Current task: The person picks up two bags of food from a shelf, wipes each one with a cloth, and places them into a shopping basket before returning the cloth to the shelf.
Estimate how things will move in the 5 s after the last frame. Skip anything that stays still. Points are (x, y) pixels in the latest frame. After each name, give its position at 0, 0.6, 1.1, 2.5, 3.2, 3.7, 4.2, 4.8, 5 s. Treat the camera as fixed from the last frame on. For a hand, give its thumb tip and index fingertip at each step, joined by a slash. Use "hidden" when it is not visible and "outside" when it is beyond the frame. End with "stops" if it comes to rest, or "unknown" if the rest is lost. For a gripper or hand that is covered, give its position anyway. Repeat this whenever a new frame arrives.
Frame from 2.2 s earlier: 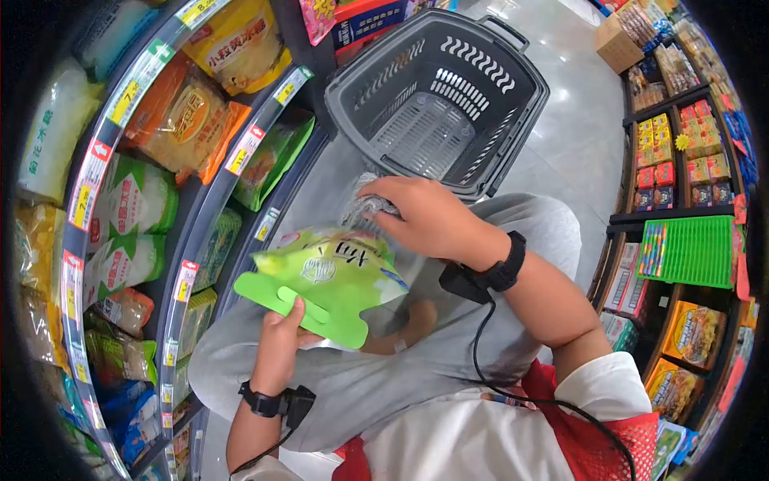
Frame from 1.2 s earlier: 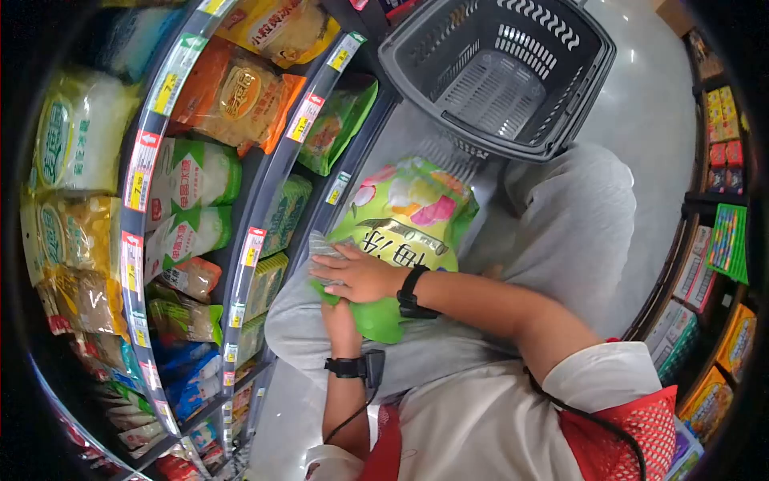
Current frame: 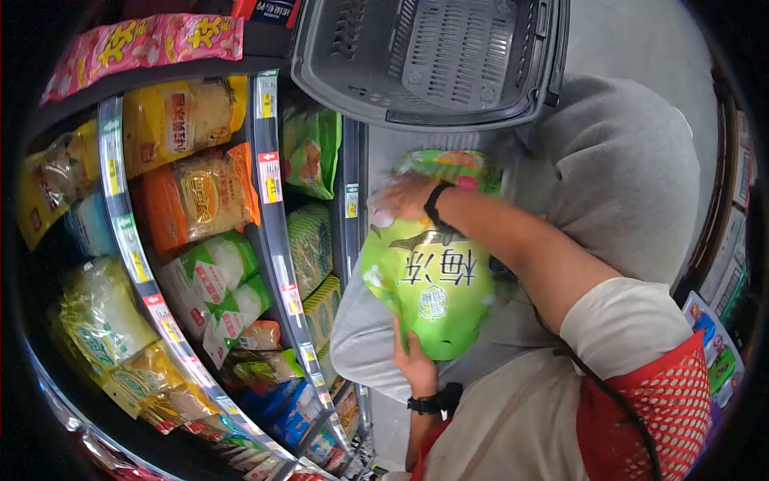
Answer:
green plum jelly bag: (433, 253) (433, 260) (450, 242) (423, 237) (425, 217) (426, 214) (428, 184) (426, 192) (422, 203)
gray cloth: (384, 207) (386, 194) (383, 263) (462, 174) (414, 321) (446, 294) (384, 293) (453, 268) (476, 305)
left hand: (411, 334)/(399, 317) (413, 335)/(397, 321) (410, 334)/(403, 322) (353, 306)/(350, 296) (374, 315)/(376, 299) (357, 318)/(371, 299) (385, 318)/(385, 285) (391, 296)/(392, 286) (376, 323)/(373, 311)
right hand: (391, 217)/(380, 208) (399, 192)/(400, 178) (400, 294)/(382, 275) (467, 182)/(466, 169) (418, 327)/(413, 308) (440, 290)/(441, 286) (384, 302)/(379, 281) (464, 274)/(448, 262) (492, 300)/(470, 287)

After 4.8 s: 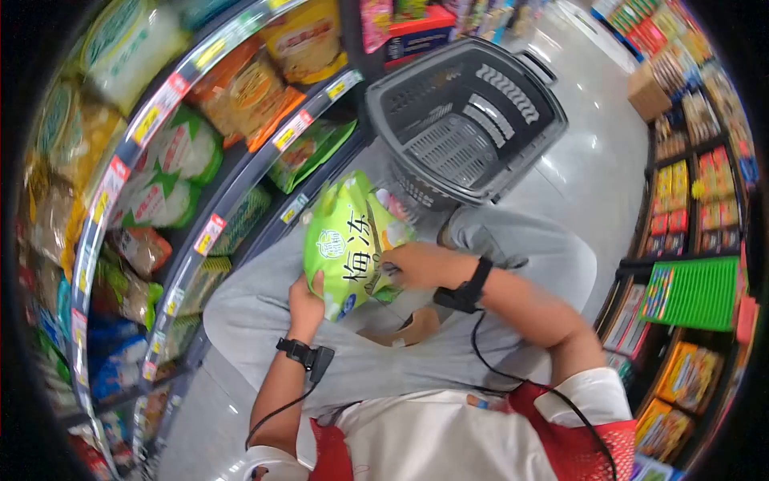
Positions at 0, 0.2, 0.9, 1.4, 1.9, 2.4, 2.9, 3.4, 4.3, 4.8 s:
green plum jelly bag: (354, 240) (357, 239) (363, 36) (477, 104) stops
green plum jelly bag: (310, 154) (310, 154) (310, 154) (310, 154) (310, 154) (310, 154) (317, 146) (325, 162) (352, 225) (364, 226)
gray cloth: (389, 272) (414, 288) hidden hidden hidden hidden (432, 235) (430, 228) (422, 231) (437, 232)
left hand: (323, 273)/(325, 269) (344, 257)/(347, 247) outside (582, 143)/(575, 135) outside (436, 234)/(447, 228) (300, 173)/(284, 174) (307, 201)/(304, 197) (292, 185)/(287, 169) (320, 185)/(316, 187)
right hand: (397, 278)/(386, 267) (431, 284)/(413, 274) (456, 274)/(445, 263) (449, 275)/(441, 267) (420, 270)/(410, 262) (400, 281)/(391, 270) (415, 282)/(408, 260) (410, 268)/(403, 259) (417, 275)/(394, 247) (426, 276)/(410, 252)

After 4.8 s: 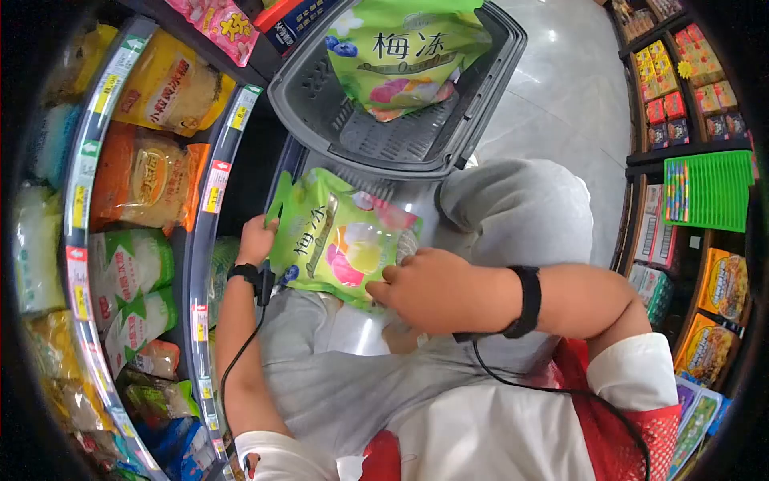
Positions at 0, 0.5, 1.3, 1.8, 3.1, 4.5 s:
green plum jelly bag: (339, 238) (318, 287) (306, 304) (317, 295) (313, 304) (313, 307)
gray cloth: (406, 250) (330, 280) (245, 312) (259, 314) (363, 240) (295, 298)
left hand: (274, 221)/(273, 223) (289, 320)/(299, 315) (250, 336)/(252, 318) (255, 328)/(265, 320) (245, 332)/(257, 323) (287, 356)/(296, 343)
right hand: (410, 309)/(383, 287) (374, 299)/(355, 284) (259, 318)/(248, 302) (269, 336)/(253, 320) (351, 236)/(357, 233) (302, 311)/(295, 291)

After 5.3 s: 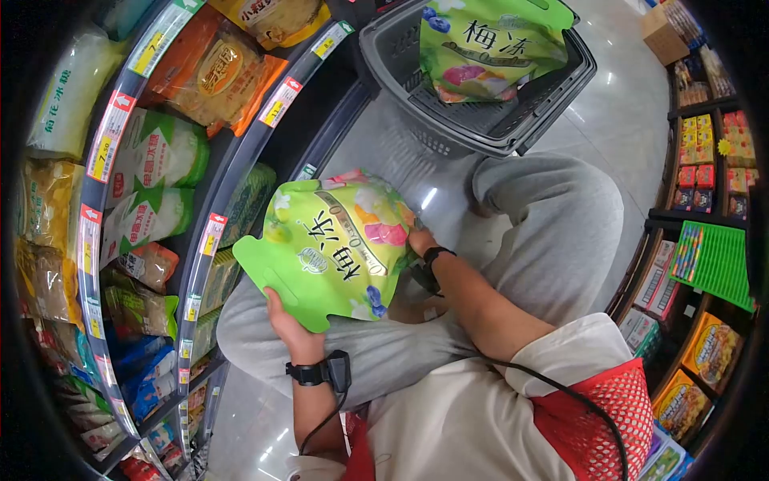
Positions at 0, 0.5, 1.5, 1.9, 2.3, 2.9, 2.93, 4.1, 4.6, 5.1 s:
green plum jelly bag: (330, 247) (337, 241) (338, 247) (355, 223) (360, 198) (371, 246) (371, 244) (315, 195) (315, 250) (332, 251)
gray cloth: (411, 226) (371, 280) (364, 283) (372, 266) (445, 185) (445, 195) (440, 195) (366, 177) (343, 227) (276, 284)
left hand: (267, 287)/(280, 267) (269, 281)/(283, 263) (282, 276)/(297, 261) (297, 223)/(310, 221) (307, 240)/(322, 226) (298, 283)/(309, 264) (298, 267)/(310, 248) (251, 211)/(272, 203) (281, 282)/(279, 272) (294, 305)/(290, 293)
right hand: (407, 221)/(412, 225) (360, 268)/(367, 269) (370, 292)/(359, 285) (375, 263)/(374, 261) (442, 188)/(448, 182) (441, 196)/(447, 195) (435, 201)/(441, 198) (367, 183)/(365, 167) (350, 234)/(342, 218) (286, 300)/(264, 281)

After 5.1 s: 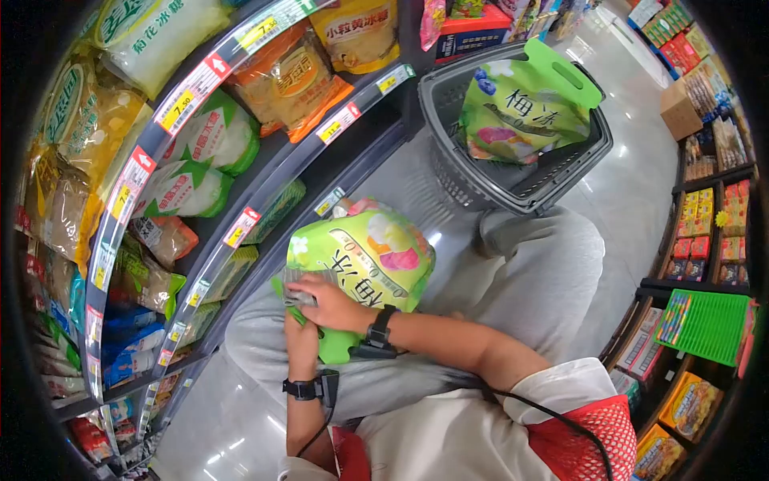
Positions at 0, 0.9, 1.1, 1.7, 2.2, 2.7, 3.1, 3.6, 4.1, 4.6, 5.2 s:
green plum jelly bag: (358, 271) (374, 276) (372, 278) (375, 282) (371, 285) (367, 257) (369, 248) (373, 245) (375, 254) (384, 250) (392, 245)
gray cloth: (300, 289) (416, 220) (404, 216) (371, 233) (424, 243) (333, 261) (430, 252) (387, 301) (372, 259) (440, 276) (368, 244)
left hand: (311, 313)/(309, 301) (339, 316)/(333, 306) (338, 314)/(333, 304) (336, 318)/(332, 310) (335, 319)/(332, 311) (303, 263)/(300, 249) (302, 248)/(301, 236) (311, 246)/(309, 232) (326, 260)/(323, 244) (331, 250)/(329, 248) (333, 260)/(344, 254)
right hand: (306, 306)/(289, 283) (410, 218)/(409, 218) (393, 217)/(391, 216) (368, 253)/(363, 239) (420, 250)/(421, 237) (338, 293)/(327, 267) (421, 267)/(432, 249) (391, 280)/(386, 285) (375, 278)/(374, 260) (435, 271)/(442, 276) (366, 255)/(362, 243)

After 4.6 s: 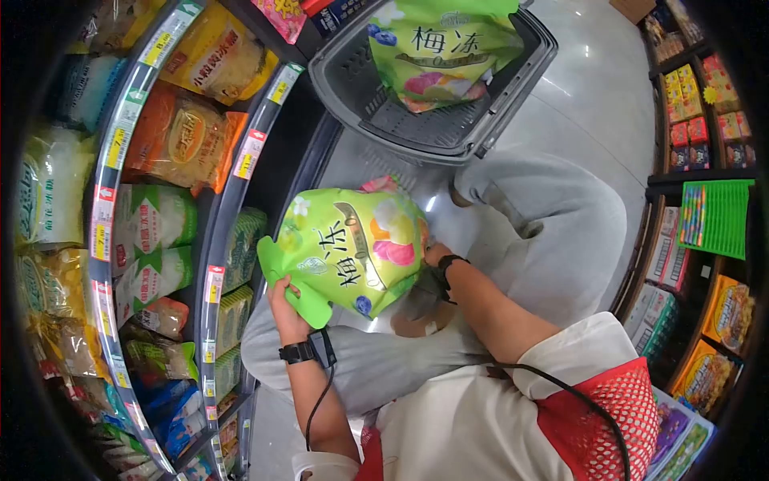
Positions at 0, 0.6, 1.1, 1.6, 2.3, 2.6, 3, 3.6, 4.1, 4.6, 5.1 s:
green plum jelly bag: (346, 250) (351, 244) (355, 267) (394, 257) (410, 176) outside (432, 1) (421, 53) stops
gray cloth: (425, 247) (318, 258) (329, 319) (435, 315) (518, 150) (554, 43) outside (428, 110) (446, 53) (458, 81) (395, 190)
left hand: (287, 276)/(286, 275) (290, 287)/(303, 274) (298, 315)/(317, 293) (366, 306)/(392, 278) (427, 337)/(405, 299) (452, 337)/(462, 323) (467, 341)/(470, 325) (480, 323)/(481, 308) (451, 298)/(447, 280) (260, 274)/(243, 260) (230, 253)/(231, 266)
right hand: (417, 244)/(429, 245) (318, 269)/(314, 257) (336, 326)/(322, 309) (374, 301)/(397, 287) (410, 157)/(409, 117) unknown

